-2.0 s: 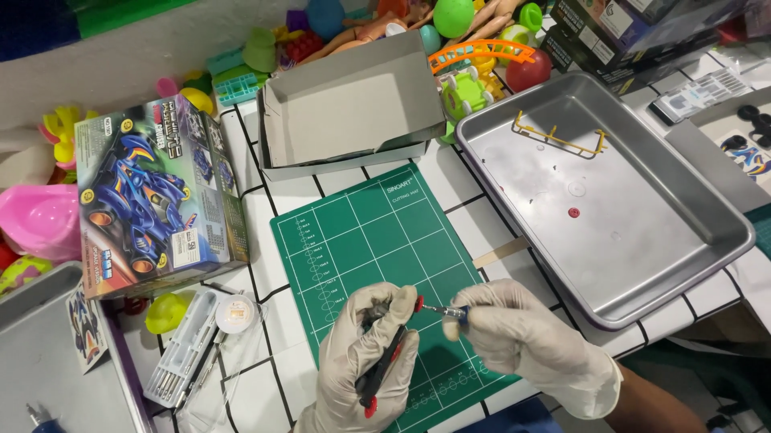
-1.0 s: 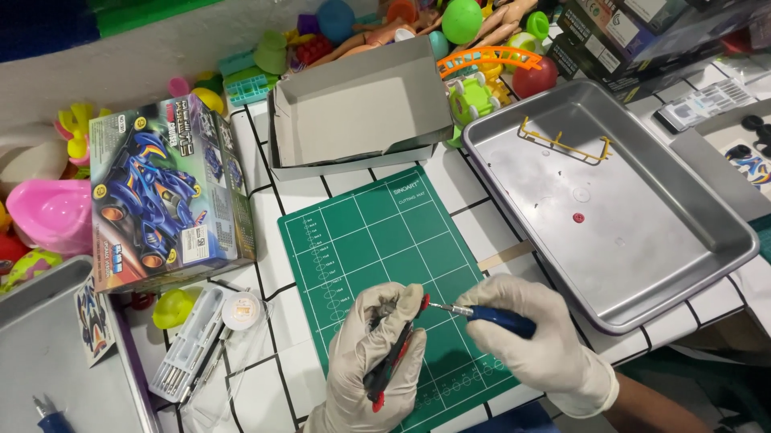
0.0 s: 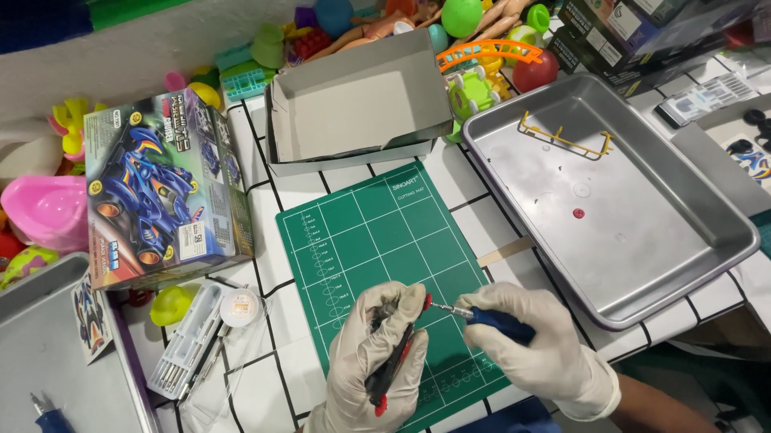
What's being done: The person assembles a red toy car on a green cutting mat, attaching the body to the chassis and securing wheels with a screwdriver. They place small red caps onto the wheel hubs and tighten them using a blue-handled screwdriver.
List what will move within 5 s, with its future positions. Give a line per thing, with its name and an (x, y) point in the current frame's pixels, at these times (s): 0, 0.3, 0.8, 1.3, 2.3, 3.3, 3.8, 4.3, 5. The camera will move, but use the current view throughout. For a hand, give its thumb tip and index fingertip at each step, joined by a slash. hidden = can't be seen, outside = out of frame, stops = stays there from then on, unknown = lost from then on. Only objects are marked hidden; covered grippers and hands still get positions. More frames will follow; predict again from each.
red toy car with black chassis: (392, 358) (394, 360) (398, 363) (400, 366) (404, 367) (374, 290) (374, 295) (375, 295) (386, 297)
blue-handled screwdriver: (485, 318) (481, 324) (492, 322) (490, 324) (485, 324) (459, 297) stops
small red round cap: (578, 213) (578, 213) (578, 213) (578, 213) (578, 213) (578, 213) (577, 216) (587, 215) (603, 215)
left hand: (425, 334)/(410, 287) (425, 333)/(413, 290) (431, 338)/(421, 291) (427, 323)/(426, 297) (438, 334)/(434, 299) (372, 238)/(357, 241) (364, 281)/(331, 240) (386, 360)/(355, 298) (380, 364)/(358, 366)
right hand: (465, 326)/(467, 319) (477, 335)/(477, 303) (477, 335)/(460, 318) (486, 334)/(472, 322) (489, 323)/(478, 328) (447, 315)/(457, 283) (591, 222)/(578, 209) (583, 228)/(579, 217) (601, 232)/(601, 210)

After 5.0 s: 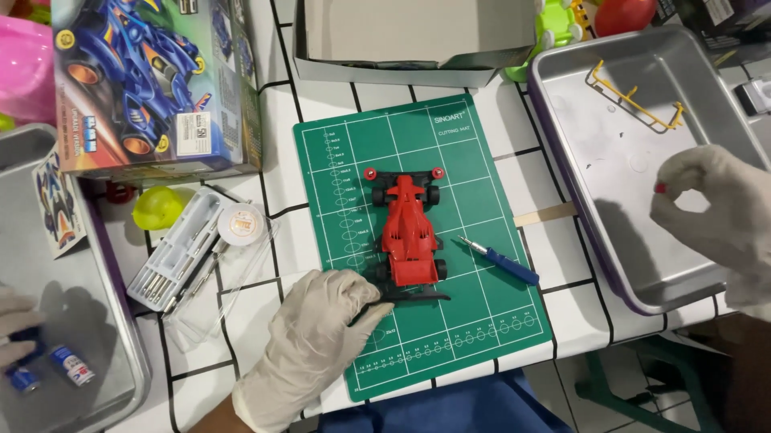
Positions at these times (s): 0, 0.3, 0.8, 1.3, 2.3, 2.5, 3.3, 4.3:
small red round cap: (660, 189) (530, 301) (469, 276) (468, 278) stops
left hand: (392, 304)/(368, 303) (414, 301)/(390, 301) (410, 299)/(381, 307) (409, 298)/(379, 311) (393, 304)/(377, 290) (399, 300)/(378, 294) (403, 298)/(388, 297) (403, 302)/(389, 299)
right hand: (654, 207)/(663, 183) (530, 309)/(545, 289) (471, 283)/(487, 284) (466, 284)/(486, 283) (631, 128)/(628, 111) (638, 131)/(627, 115) (493, 276)/(495, 267) (466, 283)/(467, 273)

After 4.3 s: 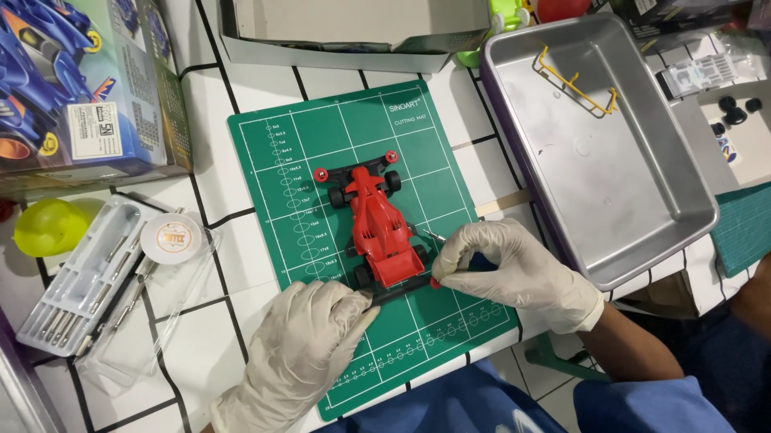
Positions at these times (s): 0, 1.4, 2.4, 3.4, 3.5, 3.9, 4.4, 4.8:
red toy car with black chassis: (379, 227) (382, 226) (376, 227) (376, 252) (380, 250) (382, 242) (357, 255) (342, 229)
blue-handled screwdriver: (436, 237) (436, 237) (474, 250) (509, 231) (515, 230) (520, 230) (508, 238) (504, 236)
small red round cap: (435, 283) (435, 283) (435, 283) (430, 243) (435, 241) (447, 237) (441, 198) (381, 138)
left hand: (374, 308)/(359, 306) (375, 303)/(358, 320) (396, 320)/(350, 293) (363, 268)/(395, 226) (366, 275)/(380, 243) (380, 284)/(404, 246) (401, 276)/(391, 244) (398, 203)/(363, 172)
right hand: (443, 285)/(442, 275) (438, 282)/(443, 286) (467, 269)/(472, 235) (530, 252)/(514, 229) (536, 251)/(516, 225) (534, 248)/(512, 233) (522, 251)/(507, 237) (515, 247)/(504, 249)

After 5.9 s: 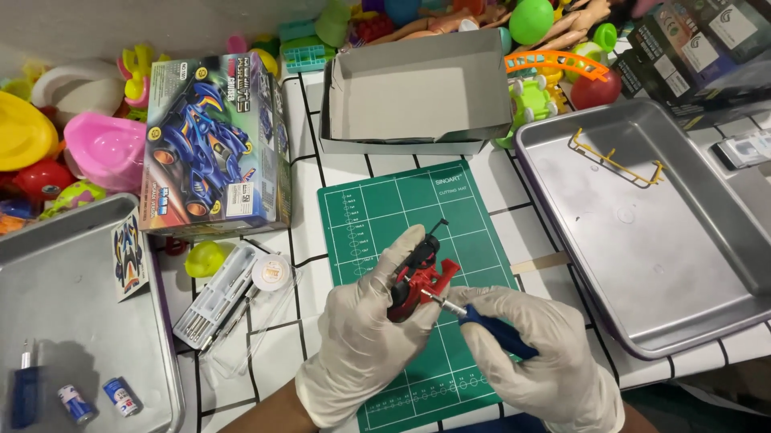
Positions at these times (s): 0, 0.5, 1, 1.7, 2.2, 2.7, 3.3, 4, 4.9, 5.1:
red toy car with black chassis: (416, 283) (423, 289) (422, 288) (420, 281) (420, 281) (425, 287) (428, 288) (430, 290) (437, 301) (439, 302)
blue-handled screwdriver: (484, 322) (475, 324) (474, 321) (473, 314) (477, 309) (475, 308) (488, 309) (473, 309) (485, 315) (484, 320)
left hand: (442, 296)/(416, 229) (442, 304)/(414, 241) (444, 300)/(401, 231) (425, 295)/(410, 242) (419, 288)/(414, 242) (426, 289)/(418, 245) (427, 298)/(421, 249) (427, 303)/(419, 252) (433, 310)/(425, 258) (435, 317)/(427, 260)
right hand: (471, 321)/(470, 308) (463, 323)/(469, 312) (462, 318)/(465, 309) (463, 318)/(473, 287) (470, 312)/(463, 301) (468, 319)/(467, 283) (484, 335)/(462, 311) (481, 307)/(469, 335) (490, 321)/(465, 339) (491, 325)/(465, 346)

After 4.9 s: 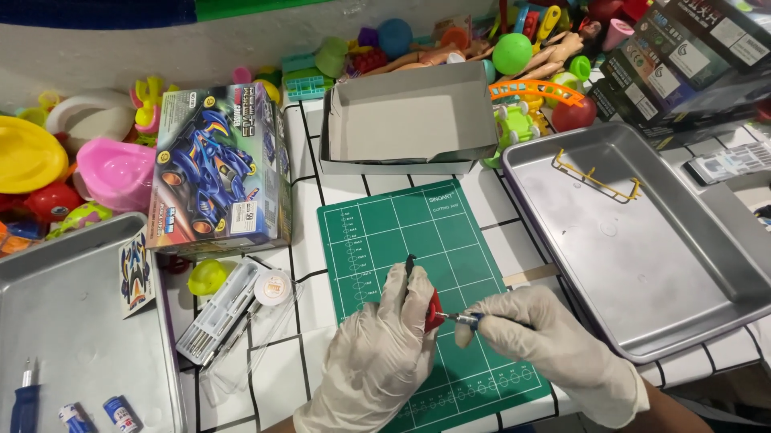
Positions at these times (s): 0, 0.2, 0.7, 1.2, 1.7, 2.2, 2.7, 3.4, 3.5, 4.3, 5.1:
red toy car with black chassis: (431, 312) (433, 312) (427, 309) (430, 310) (413, 311) (448, 306) (437, 317) (441, 331) stops
blue-handled screwdriver: (476, 320) (475, 325) (475, 325) (488, 315) (483, 273) (478, 262) (460, 268) (503, 284) (479, 286) (471, 290) (469, 290)
small red round cap: hidden hidden hidden hidden (378, 246) (409, 250) (401, 262) (408, 280) (408, 281) (411, 285) (413, 286)
left hand: (428, 320)/(419, 269) (430, 327)/(420, 271) (426, 314)/(418, 267) (429, 317)/(419, 267) (430, 269)/(412, 252) (404, 284)/(415, 234) (403, 271)/(409, 252) (410, 286)/(415, 266) (412, 287)/(416, 267) (413, 294)/(415, 270) (416, 296)/(417, 272)
right hand: (481, 325)/(458, 344) (481, 328)/(458, 351) (469, 331)/(462, 303) (478, 317)/(456, 326) (441, 291)/(449, 272) (461, 266)/(445, 274) (446, 277)/(430, 284) (488, 296)/(489, 270) (468, 297)/(462, 270) (453, 295)/(446, 275) (451, 298)/(445, 277)

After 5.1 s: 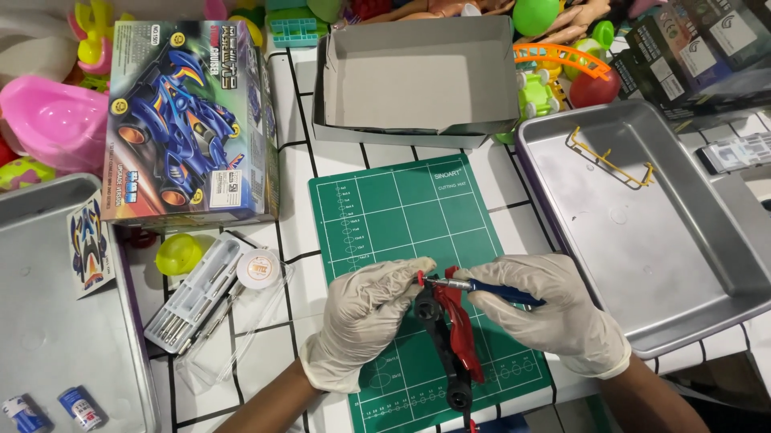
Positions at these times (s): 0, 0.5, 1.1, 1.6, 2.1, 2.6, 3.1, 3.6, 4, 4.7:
red toy car with black chassis: (452, 334) (454, 333) (454, 336) (457, 339) (464, 350) (461, 345) (466, 348) (464, 346) (465, 346) (442, 315)
blue-handled screwdriver: (488, 289) (488, 290) (489, 288) (474, 291) (488, 294) (479, 299) (480, 298) (478, 301) (470, 301) (502, 302)
small red round cap: (420, 278) (420, 279) (422, 280) (424, 286) (433, 302) (430, 297) (431, 300) (429, 299) (431, 300) (406, 246)
left hand: (424, 289)/(425, 263) (424, 287)/(427, 263) (422, 287)/(424, 266) (420, 294)/(417, 274) (426, 314)/(424, 285) (420, 318)/(421, 284) (426, 311)/(423, 284) (420, 314)/(421, 282) (420, 319)/(418, 283) (407, 263)/(419, 231)
right hand: (467, 297)/(461, 272) (469, 296)/(462, 272) (467, 293)/(464, 269) (466, 288)/(474, 269) (485, 307)/(468, 286) (479, 304)/(477, 278) (482, 304)/(497, 331) (477, 308)/(474, 277) (476, 292)/(488, 329) (464, 313)/(465, 293)

